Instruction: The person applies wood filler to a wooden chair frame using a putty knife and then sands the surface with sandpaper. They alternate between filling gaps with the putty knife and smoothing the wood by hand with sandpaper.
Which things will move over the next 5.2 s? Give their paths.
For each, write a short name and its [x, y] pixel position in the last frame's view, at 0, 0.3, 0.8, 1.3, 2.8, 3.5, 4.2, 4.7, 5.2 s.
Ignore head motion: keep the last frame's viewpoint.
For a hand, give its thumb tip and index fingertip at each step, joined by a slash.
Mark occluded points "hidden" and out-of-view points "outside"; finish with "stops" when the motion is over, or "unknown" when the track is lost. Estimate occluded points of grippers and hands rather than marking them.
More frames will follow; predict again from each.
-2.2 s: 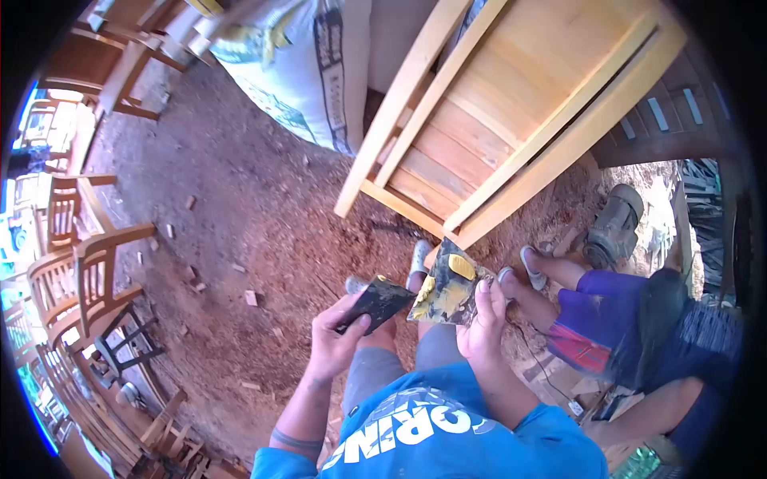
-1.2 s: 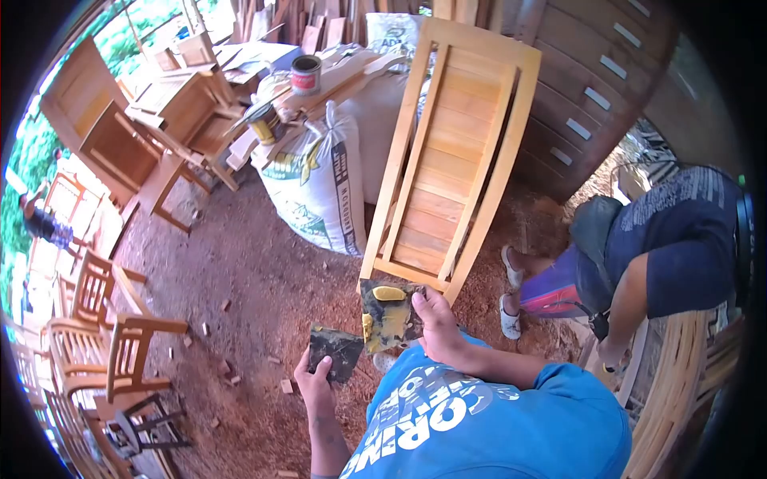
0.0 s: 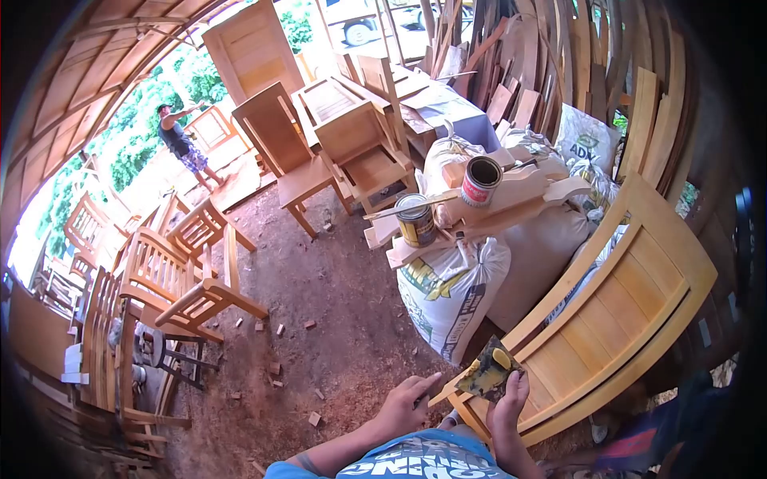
dark metal scraper blade: [428, 393] [437, 378] [416, 343] [416, 354] [408, 349] [406, 358] [399, 371] [415, 374] [429, 366]
metal plate with yellow wood filler: [489, 371] [487, 353] [487, 339] [480, 334] [475, 343] [470, 345] [458, 344] [480, 354] [495, 348]
left hand: [429, 400]/[440, 374] [432, 388]/[449, 364] [414, 355]/[428, 326] [413, 364]/[432, 340] [405, 363]/[421, 332] [398, 363]/[414, 338] [393, 370]/[395, 353] [406, 375]/[412, 360] [418, 365]/[428, 353]
right hand: [517, 371]/[507, 364] [515, 351]/[506, 344] [511, 344]/[511, 335] [501, 338]/[505, 332] [497, 347]/[500, 341] [492, 349]/[496, 342] [483, 344]/[480, 335] [506, 352]/[497, 344] [522, 344]/[512, 337]

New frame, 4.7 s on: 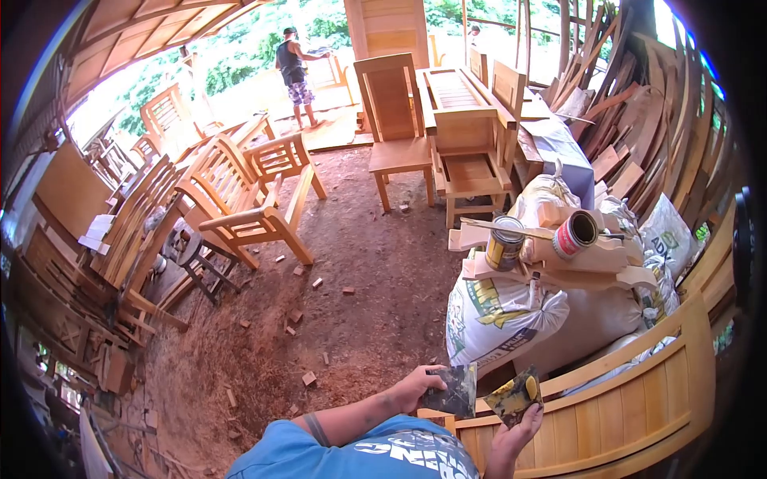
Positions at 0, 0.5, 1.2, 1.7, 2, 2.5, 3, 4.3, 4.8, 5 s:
dark metal scraper blade: [452, 390] [470, 389] [486, 327] [486, 313] [495, 310] [521, 341] [588, 352] [664, 342] [681, 329] [671, 335]
metal plate with yellow wood filler: [515, 396] [530, 397] [543, 361] [538, 349] [534, 363] [554, 405] [580, 399] [563, 456] [569, 459] [574, 456]
left hand: [445, 387]/[455, 376] [464, 384]/[475, 376] [482, 319]/[497, 315] [481, 305]/[498, 305] [494, 303]/[508, 306] [519, 331]/[529, 333] [568, 347]/[594, 357] [653, 338]/[668, 347] [675, 336]/[687, 343] [665, 351]/[678, 349]
right hand: [539, 405]/[533, 394] [554, 404]/[547, 393] [561, 367]/[557, 366] [538, 356]/[556, 359] [550, 371]/[548, 372] [565, 421]/[567, 413] [594, 421]/[592, 406] [571, 475]/[570, 467] [578, 474]/[575, 466] [585, 470]/[580, 462]

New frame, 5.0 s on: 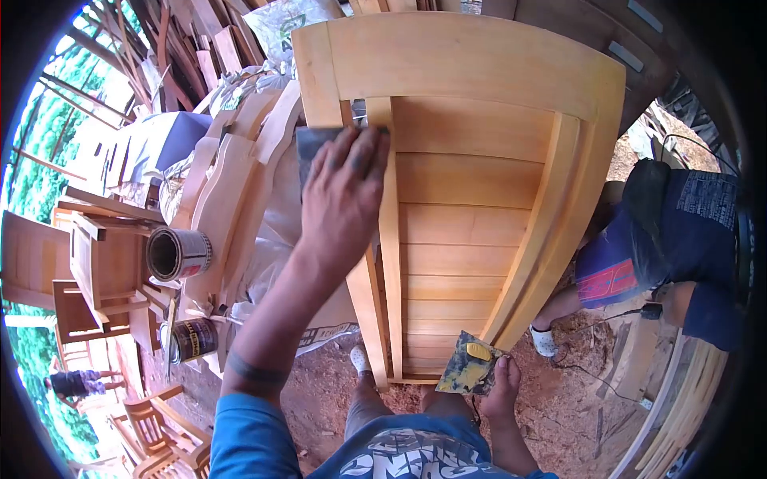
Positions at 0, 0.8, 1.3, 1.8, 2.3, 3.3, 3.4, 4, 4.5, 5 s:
dark metal scraper blade: [336, 156] [337, 159] [351, 232] [332, 143] [356, 238] [359, 295] [354, 277] [423, 367] [355, 319] [359, 262]
metal plate with yellow wood filler: [470, 366] [471, 366] [469, 371] [468, 384] [466, 379] [451, 403] [451, 402] [460, 343] [469, 358] [475, 366]
left hand: [366, 178]/[383, 135] [362, 187]/[377, 143] [371, 253]/[387, 221] [360, 160]/[384, 120] [374, 260]/[393, 229] [372, 316]/[387, 286] [362, 302]/[385, 268] [415, 380]/[431, 369] [355, 353]/[379, 319] [379, 283]/[391, 253]
right hand: [506, 356]/[489, 352] [505, 356]/[490, 352] [499, 360]/[485, 355] [496, 374]/[484, 377] [495, 366]/[481, 366] [480, 394]/[467, 390] [478, 394]/[468, 389] [494, 336]/[475, 327] [512, 351]/[491, 345] [508, 356]/[492, 350]

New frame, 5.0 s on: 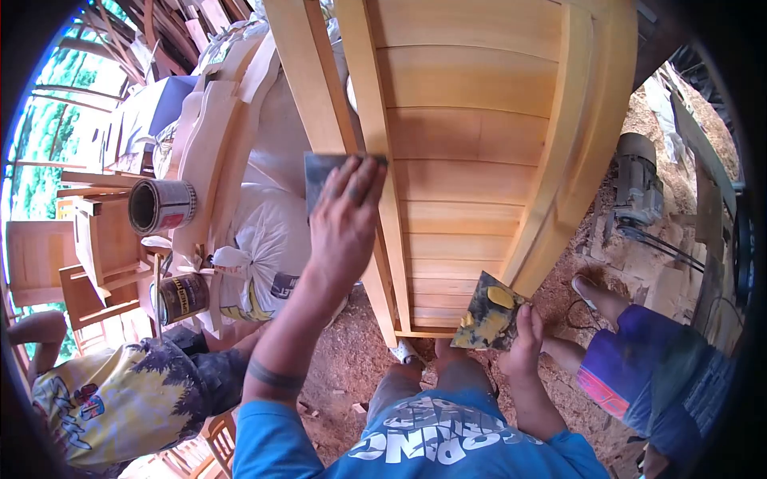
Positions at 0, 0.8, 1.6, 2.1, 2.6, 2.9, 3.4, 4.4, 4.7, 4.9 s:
dark metal scraper blade: [339, 181] [362, 239] [349, 412] [347, 306] [362, 261] [342, 191] [368, 264] [379, 288] [393, 327] [409, 379]
metal plate with yellow wood filler: [489, 315] [477, 351] [439, 400] [455, 362] [466, 359] [461, 359] [459, 358] [454, 391] [459, 369] [448, 359]
left hand: [366, 206]/[379, 168] [382, 255]/[399, 227] [351, 432]/[374, 425] [345, 328]/[373, 296] [377, 276]/[395, 248] [366, 208]/[378, 171] [382, 277]/[396, 255] [394, 295]/[407, 279] [395, 336]/[404, 318] [408, 382]/[417, 365]
right hand: [528, 304]/[509, 296] [511, 345]/[497, 335] [481, 402]/[464, 397] [493, 365]/[479, 356] [499, 356]/[483, 352] [492, 355]/[482, 351] [488, 354]/[475, 352] [482, 390]/[470, 387] [484, 369]/[476, 361] [474, 359]/[464, 352]

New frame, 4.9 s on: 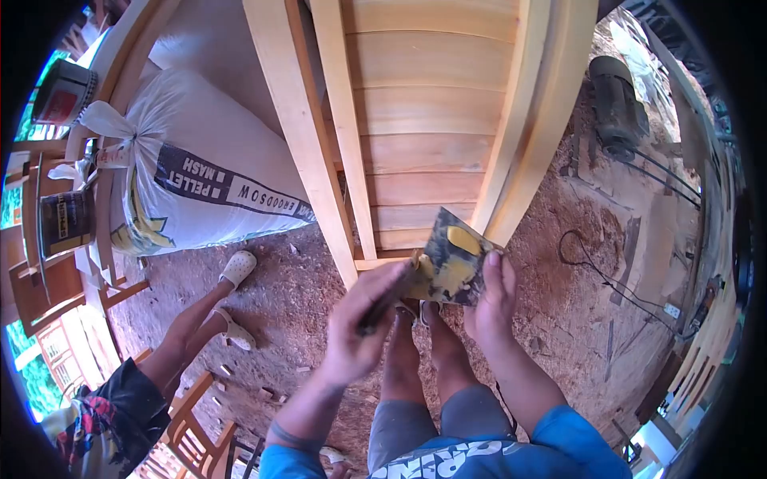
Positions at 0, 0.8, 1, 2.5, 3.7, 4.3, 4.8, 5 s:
dark metal scraper blade: [386, 299] [379, 307] [313, 202] [341, 252] [348, 244] [360, 289] [397, 343] [394, 336]
metal plate with yellow wood filler: [451, 261] [437, 276] [453, 260] [447, 334] [445, 320] [437, 334] [428, 324] [445, 324]
left hand: [384, 310]/[399, 264] [363, 338]/[402, 313] [318, 233]/[347, 188] [358, 264]/[366, 240] [364, 252]/[374, 233] [372, 299]/[380, 282] [397, 356]/[405, 330] [389, 350]/[407, 326]
right hand: [498, 251]/[477, 245] [474, 267]/[458, 264] [493, 258]/[477, 250] [477, 323]/[464, 323] [471, 309]/[460, 308] [460, 324]/[450, 324] [456, 318]/[444, 316] [479, 318]/[465, 312]

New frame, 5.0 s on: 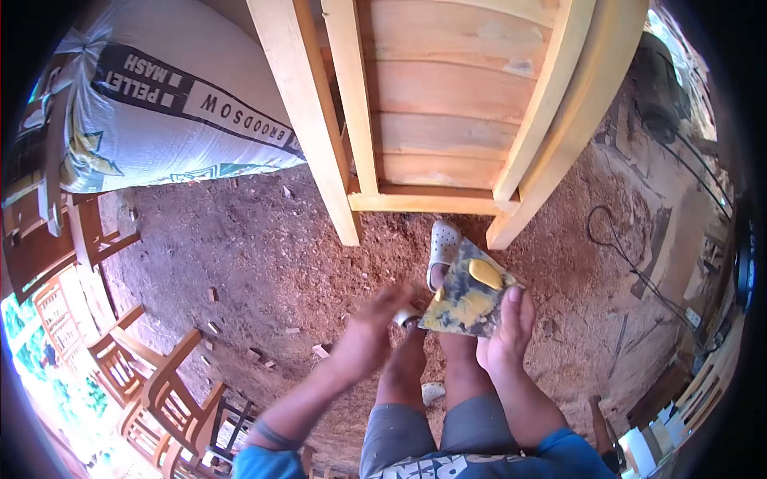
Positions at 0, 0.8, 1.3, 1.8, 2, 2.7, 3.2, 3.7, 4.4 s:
dark metal scraper blade: [389, 304] [348, 189] [360, 253] [359, 268] [336, 207] [339, 207] [341, 199] [356, 268] [365, 262]
left hand: [381, 324]/[410, 291] [366, 214]/[376, 179] [369, 267]/[378, 233] [351, 281]/[360, 252] [328, 208]/[332, 188] [339, 202]/[342, 181] [333, 198]/[355, 180] [339, 279]/[350, 250] [357, 258]/[353, 231]
right hand: [519, 290]/[498, 279] [512, 283]/[493, 280] [499, 289]/[482, 287] [508, 272]/[489, 269] [513, 277]/[494, 276] [516, 278]/[497, 276] [513, 278]/[498, 279] [501, 278]/[484, 275] [518, 296]/[500, 287]

